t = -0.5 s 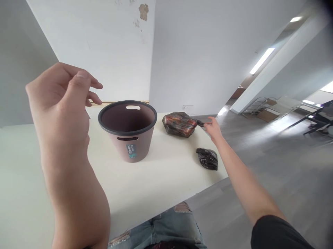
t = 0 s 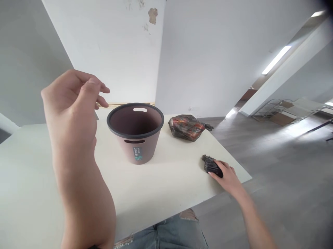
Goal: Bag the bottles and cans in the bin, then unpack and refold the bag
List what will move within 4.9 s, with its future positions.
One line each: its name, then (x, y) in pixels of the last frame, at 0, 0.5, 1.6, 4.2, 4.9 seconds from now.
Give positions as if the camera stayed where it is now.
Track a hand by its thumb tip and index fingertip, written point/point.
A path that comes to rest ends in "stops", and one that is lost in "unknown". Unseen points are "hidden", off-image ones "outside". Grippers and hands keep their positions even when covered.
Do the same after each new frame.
black plastic bag filled with cans: (186, 128) (186, 128) (186, 128) (205, 152) (214, 145)
thin black bin liner: (212, 166) (191, 101) (123, 107) (110, 110) (139, 95)
left hand: (97, 91)/(109, 89) (145, 106)/(135, 96) (89, 83)/(79, 65) (71, 95)/(76, 82) (64, 74)/(65, 76)
right hand: (212, 170)/(213, 161) (196, 106)/(187, 99) (172, 88)/(172, 82) (197, 133)/(198, 127) (163, 79)/(159, 88)

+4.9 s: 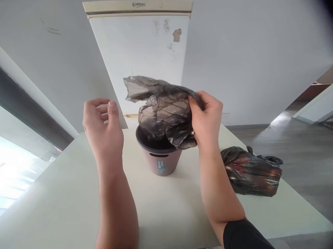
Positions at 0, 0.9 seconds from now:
thin black bin liner: (165, 112) (166, 122)
left hand: (111, 103)/(112, 104) (99, 94)/(132, 116)
right hand: (190, 97)/(185, 104) (224, 100)/(224, 85)

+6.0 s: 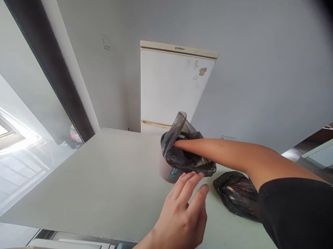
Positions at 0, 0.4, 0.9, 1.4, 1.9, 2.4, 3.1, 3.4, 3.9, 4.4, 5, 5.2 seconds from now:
mauve plastic waste bin: (169, 168) (169, 168) (169, 168) (169, 168) (169, 168) (169, 168) (181, 166) (179, 165) (177, 165) (183, 161) (206, 149) (219, 150)
thin black bin liner: (187, 153) (183, 149) (186, 149) (181, 150) (181, 152) (179, 152) (181, 151) (179, 150) (179, 152) (178, 151) (202, 140) (217, 140)
left hand: (195, 202)/(207, 187) (171, 165)/(176, 163) (171, 149)/(173, 141) (160, 145)/(164, 147) (162, 162)/(162, 162) (158, 162)/(157, 161) (164, 162)/(161, 151) (168, 167)/(159, 153) (171, 174)/(159, 156) (170, 182)/(172, 173) (163, 195)/(166, 193) (163, 195)/(165, 197)

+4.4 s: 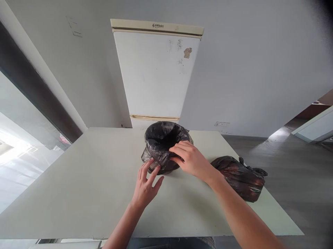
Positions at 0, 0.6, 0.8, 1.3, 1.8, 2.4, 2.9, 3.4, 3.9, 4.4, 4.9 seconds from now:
mauve plastic waste bin: (164, 155) (191, 138) (207, 137) (216, 138) (219, 138) stops
black plastic bag filled with cans: (239, 178) (239, 178) (239, 178) (239, 178) (239, 178) (225, 174) (161, 165) (169, 169) (177, 171) (177, 174) (179, 170)
thin black bin liner: (164, 144) (190, 130) (207, 127) (216, 129) (222, 130) stops
left hand: (159, 175)/(160, 166) (154, 189)/(157, 186) (154, 189)/(157, 190) (154, 188)/(157, 190) (155, 188)/(157, 190) (155, 188)/(157, 189) (137, 171)/(141, 166) (147, 155)/(148, 157) (169, 146)/(173, 147) (169, 149)/(170, 148) (152, 141)/(152, 144)
right hand: (171, 156)/(169, 155) (201, 133)/(199, 131) (213, 130)/(213, 126) (220, 131)/(219, 126) (283, 168)/(270, 167) (238, 164)/(231, 160) (177, 159)/(174, 153) (181, 161)/(183, 155) (181, 157)/(184, 150) (179, 164)/(178, 162) (185, 154)/(184, 154)

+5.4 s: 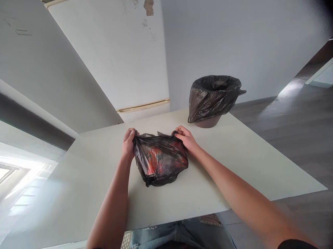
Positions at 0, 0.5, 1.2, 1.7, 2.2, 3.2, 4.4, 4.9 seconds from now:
black plastic bag filled with cans: (160, 158) (160, 159) (162, 160) (153, 149) (154, 149) (162, 149) (157, 148) (148, 155)
left hand: (136, 130)/(135, 134) (123, 135)/(120, 141) (136, 143)/(140, 137) (128, 134)/(135, 130) (131, 136)/(138, 135) (138, 137)/(140, 136) (151, 154)/(150, 152) (118, 161)/(120, 153)
right hand: (174, 135)/(178, 134) (172, 141)/(178, 144) (188, 171)/(167, 152) (171, 157)/(170, 146) (168, 148)/(172, 154) (174, 139)/(176, 137) (164, 152)/(160, 149) (176, 169)/(171, 173)

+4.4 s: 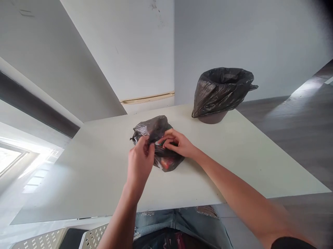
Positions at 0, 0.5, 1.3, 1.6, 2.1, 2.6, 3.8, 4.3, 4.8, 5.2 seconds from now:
black plastic bag filled with cans: (159, 140) (150, 147) (153, 150) (154, 152) (157, 147) (157, 153) (158, 155) (159, 153) (160, 155) (159, 151)
clear water bottle with teal cap: hidden (155, 143) (155, 143) (155, 143) (155, 143) (162, 140) (77, 143) (85, 138) stops
left hand: (153, 146)/(152, 143) (120, 150)/(122, 142) (145, 154)/(150, 153) (145, 148)/(150, 140) (149, 136)/(153, 128) (160, 146)/(161, 133) (83, 141)/(65, 140) (101, 143)/(80, 139) unknown
right hand: (166, 144)/(162, 141) (177, 161)/(171, 165) (160, 155)/(148, 153) (163, 145)/(160, 139) (169, 145)/(168, 138) (167, 134)/(170, 137) (168, 135)/(172, 139) (169, 138)/(167, 131) (164, 168)/(149, 160) (167, 164)/(159, 155)

